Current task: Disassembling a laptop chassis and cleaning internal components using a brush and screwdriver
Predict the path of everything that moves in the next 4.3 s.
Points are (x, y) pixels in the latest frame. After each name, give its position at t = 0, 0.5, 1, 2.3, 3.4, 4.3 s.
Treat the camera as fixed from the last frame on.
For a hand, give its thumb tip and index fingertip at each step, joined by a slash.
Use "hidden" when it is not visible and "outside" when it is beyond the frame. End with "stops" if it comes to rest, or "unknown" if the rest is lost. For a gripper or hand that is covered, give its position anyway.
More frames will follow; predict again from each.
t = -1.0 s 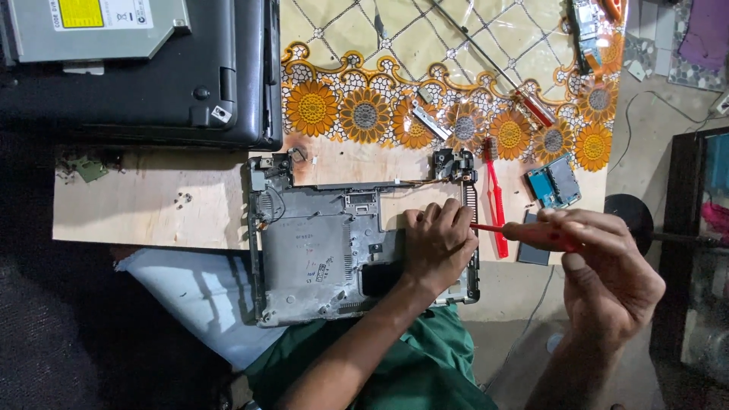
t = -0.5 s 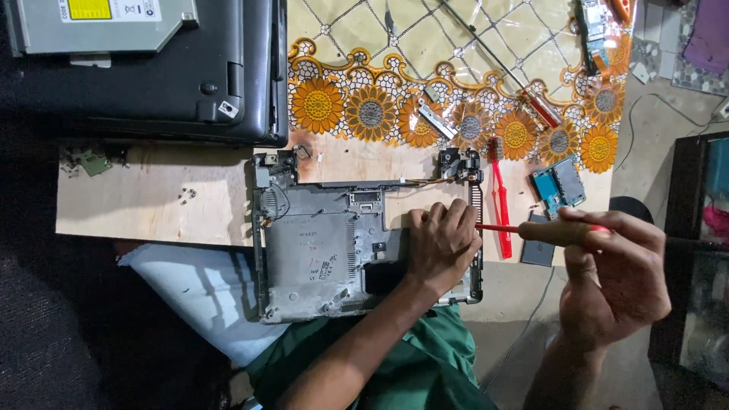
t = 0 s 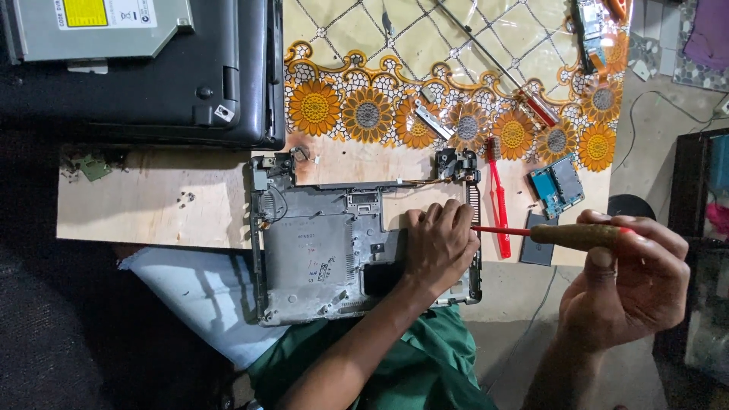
red-shafted screwdriver: (558, 235) (565, 234) (568, 288) hidden hidden hidden
left hand: (467, 229)/(464, 217) (467, 229)/(463, 212) (469, 234)/(458, 224) (477, 257)/(473, 237) (468, 264)/(464, 255) (468, 227)/(462, 222)
right hand: (608, 248)/(634, 238) (613, 248)/(642, 238) (580, 233)/(573, 218) (484, 228)/(476, 225) (485, 225)/(487, 221) (525, 214)/(527, 210)

